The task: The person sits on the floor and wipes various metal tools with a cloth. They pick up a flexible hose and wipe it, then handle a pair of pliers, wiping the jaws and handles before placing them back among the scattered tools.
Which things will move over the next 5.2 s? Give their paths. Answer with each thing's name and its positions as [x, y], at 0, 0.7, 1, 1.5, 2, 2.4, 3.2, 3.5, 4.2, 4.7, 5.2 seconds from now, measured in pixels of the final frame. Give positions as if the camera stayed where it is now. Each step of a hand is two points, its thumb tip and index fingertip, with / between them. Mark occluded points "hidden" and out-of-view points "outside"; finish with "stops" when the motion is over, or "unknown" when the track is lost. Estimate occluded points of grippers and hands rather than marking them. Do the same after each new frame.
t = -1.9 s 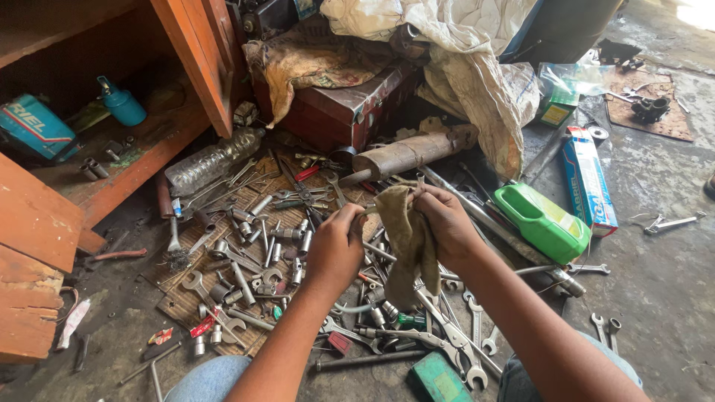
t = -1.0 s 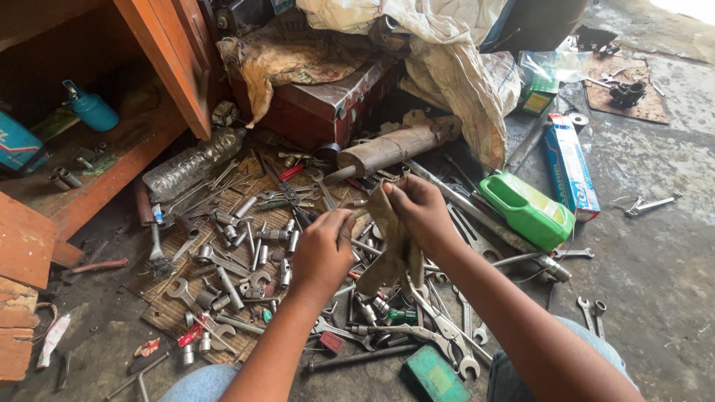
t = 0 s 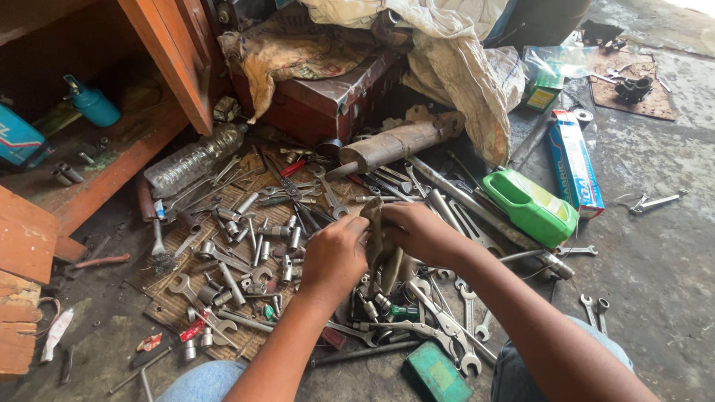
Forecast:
dirty olive cloth: [381, 246] [395, 226] [390, 198] [406, 273] [431, 230] [377, 213] [400, 263] [376, 245] [382, 267] [376, 242] [394, 249]
pale translucent flexible hose: [361, 211] [369, 207] [359, 206] [344, 298] [303, 176] [353, 216] [373, 219] [364, 240] [342, 294] [355, 251] [368, 211]
left hand: [359, 236]/[365, 228] [349, 220]/[353, 207] [344, 217]/[345, 210] [350, 227]/[355, 218] [280, 185]/[279, 181] [348, 235]/[354, 229] [388, 256]/[376, 248] [374, 235]/[370, 235] [357, 203]/[359, 224] [360, 225]/[359, 224] [353, 226]/[355, 228]
right hand: [385, 237]/[375, 224] [401, 211]/[399, 206] [424, 173]/[412, 159] [369, 210]/[357, 204] [431, 179]/[417, 176] [382, 220]/[376, 213] [391, 205]/[395, 202] [387, 203]/[379, 186] [368, 213]/[376, 219] [379, 235]/[377, 218] [407, 219]/[392, 198]

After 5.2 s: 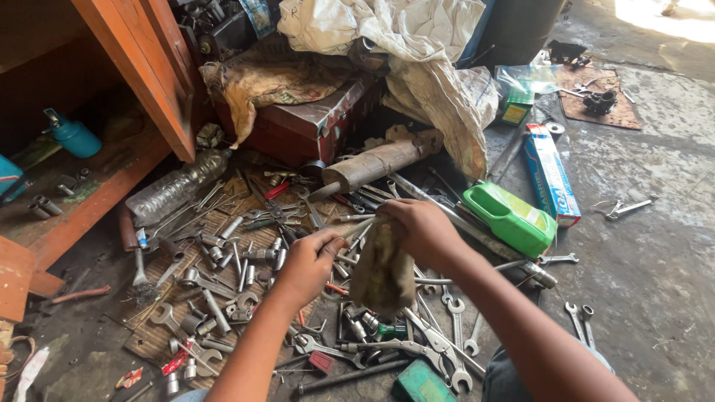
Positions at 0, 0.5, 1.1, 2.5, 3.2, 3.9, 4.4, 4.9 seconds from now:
dirty olive cloth: [383, 266] [374, 254] [368, 267] [357, 265] [370, 238] [367, 264] [366, 265] [362, 268]
pale translucent flexible hose: [357, 228] [367, 240] hidden hidden [357, 239] [359, 231] stops
left hand: [342, 243]/[345, 245] [348, 256]/[355, 250] [355, 247]/[358, 249] [347, 249]/[345, 249] [348, 254]/[362, 253] [346, 240]/[347, 233] [345, 242]/[344, 236] [343, 240]/[343, 239]
right hand: [396, 236]/[380, 215] [392, 254]/[388, 239] [382, 265]/[376, 246] [366, 259]/[346, 223] [379, 230]/[376, 219] [387, 235]/[383, 225] [385, 234]/[380, 222] [382, 236]/[376, 227]

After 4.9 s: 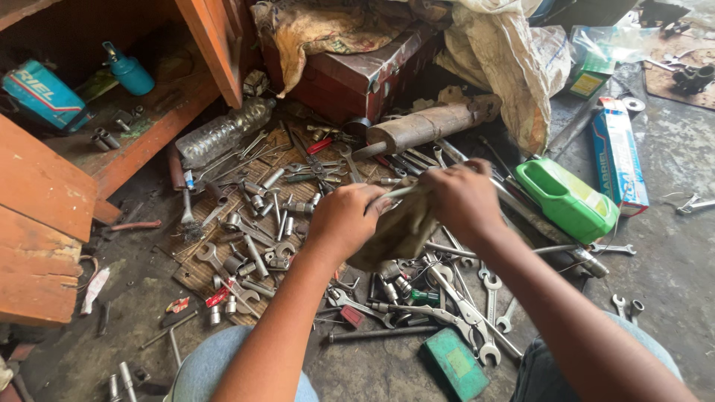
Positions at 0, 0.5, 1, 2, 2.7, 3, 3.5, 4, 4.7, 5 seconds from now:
dirty olive cloth: [400, 229] [405, 225] [409, 219] [424, 216] [463, 191] [459, 193] [468, 187] [443, 218] [420, 228] [445, 236]
pale translucent flexible hose: [400, 192] [403, 191] [406, 188] [412, 170] [404, 153] [399, 146] [424, 160] [426, 163] [415, 195] [411, 174]
left hand: [385, 198]/[384, 198] [388, 199]/[389, 193] [386, 201]/[394, 208] [381, 193]/[378, 201] [335, 164]/[329, 164] [309, 148]/[317, 164] [351, 165]/[353, 172] [412, 193]/[417, 183] [409, 195]/[413, 196] [375, 184]/[382, 195]
right hand: [425, 198]/[420, 188] [428, 195]/[427, 187] [426, 190]/[426, 184] [442, 182]/[443, 178] [485, 161]/[483, 146] [492, 160]/[493, 141] [493, 160]/[493, 143] [468, 178]/[467, 165] [431, 208]/[424, 190] [462, 187]/[455, 172]

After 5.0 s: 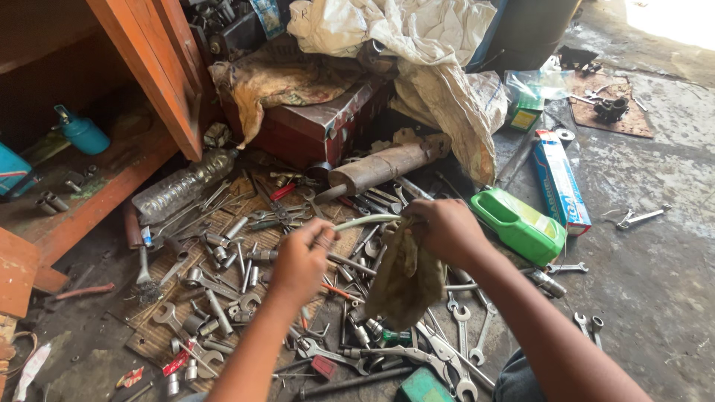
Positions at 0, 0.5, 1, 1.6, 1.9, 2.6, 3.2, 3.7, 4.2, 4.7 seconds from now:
dirty olive cloth: [404, 277] [389, 265] [372, 278] [372, 270] [362, 287] [358, 296] [360, 280] [379, 260] [365, 272] [385, 267]
pale translucent flexible hose: [366, 220] [367, 220] [364, 223] [360, 227] [358, 228] [354, 232] [351, 235] [361, 215] [364, 218] [366, 222]
left hand: [332, 233]/[340, 243] [339, 242]/[340, 244] [353, 268]/[356, 267] [361, 260]/[363, 259] [332, 237]/[332, 237] [343, 259]/[347, 257] [335, 244]/[339, 237] [328, 241]/[333, 240] [346, 258]/[350, 256] [332, 234]/[335, 242]
right hand: [415, 229]/[407, 215] [413, 224]/[406, 207] [374, 265]/[370, 250] [374, 260]/[371, 251] [393, 240]/[388, 229] [360, 261]/[354, 235] [380, 249]/[378, 232] [398, 226]/[397, 207] [378, 254]/[374, 242] [403, 229]/[398, 219]

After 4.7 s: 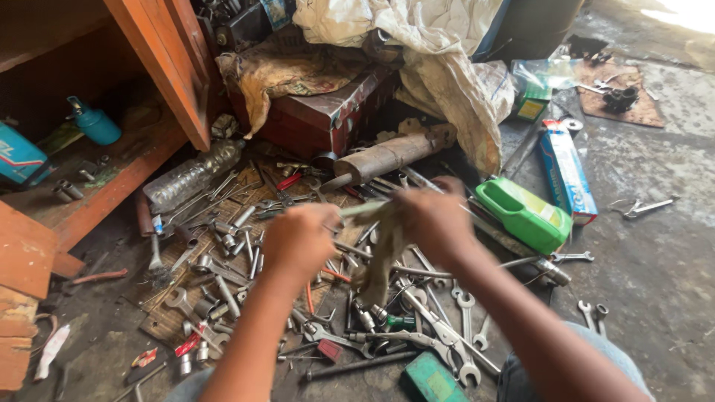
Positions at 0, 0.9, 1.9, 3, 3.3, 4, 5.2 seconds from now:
dirty olive cloth: [382, 251] [459, 197] [406, 237] [359, 280] [365, 262] [356, 253] [404, 296]
pale translucent flexible hose: [363, 208] [316, 160] [327, 162] [307, 201] [308, 199] hidden [269, 315]
left hand: [330, 219]/[332, 227] [290, 196]/[301, 201] [299, 195]/[314, 198] [313, 194]/[318, 184] [280, 169]/[246, 161] [351, 229]/[341, 236] [308, 251]/[302, 255]
right hand: [399, 214]/[395, 205] [499, 161]/[499, 161] [413, 183]/[406, 193] [349, 244]/[356, 237] [386, 232]/[381, 220] [367, 236]/[363, 221] [408, 267]/[399, 257]

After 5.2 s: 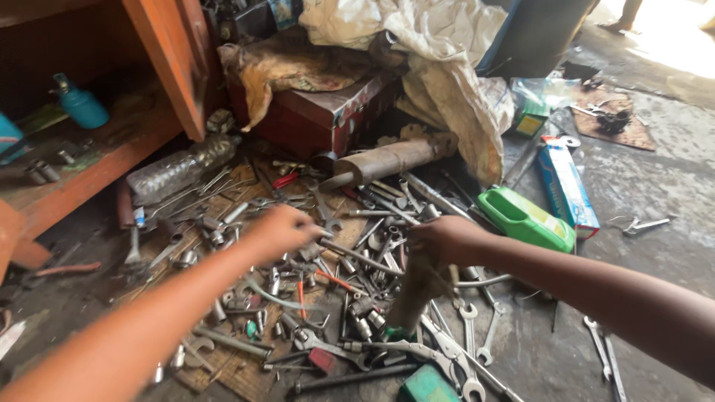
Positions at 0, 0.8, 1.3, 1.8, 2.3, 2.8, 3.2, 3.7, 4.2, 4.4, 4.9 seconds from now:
dirty olive cloth: [418, 285] [378, 222] [356, 248] [395, 258] [403, 243] [359, 267] [434, 264] [416, 213] [365, 215] [371, 220] [393, 239]
pale translucent flexible hose: [274, 299] [300, 304] [318, 308] [308, 303] [370, 237] [346, 232] [327, 229] [341, 246] [308, 264] [303, 265] [372, 230]
left hand: [319, 233]/[311, 238] [373, 211]/[365, 206] [347, 229]/[356, 219] [355, 225]/[357, 226] [353, 247]/[346, 265] [377, 233]/[370, 234] [310, 229]/[305, 243] [332, 246]/[323, 249] [333, 206]/[346, 207] [351, 216]/[369, 214] [363, 235]/[357, 234]
right hand: [424, 255]/[413, 244] [371, 196]/[374, 186] [367, 213]/[359, 208] [380, 237]/[374, 221] [414, 240]/[408, 225] [384, 246]/[376, 228] [445, 248]/[440, 227] [402, 190]/[415, 187] [372, 227]/[363, 214] [373, 233]/[366, 205] [387, 232]/[395, 221]

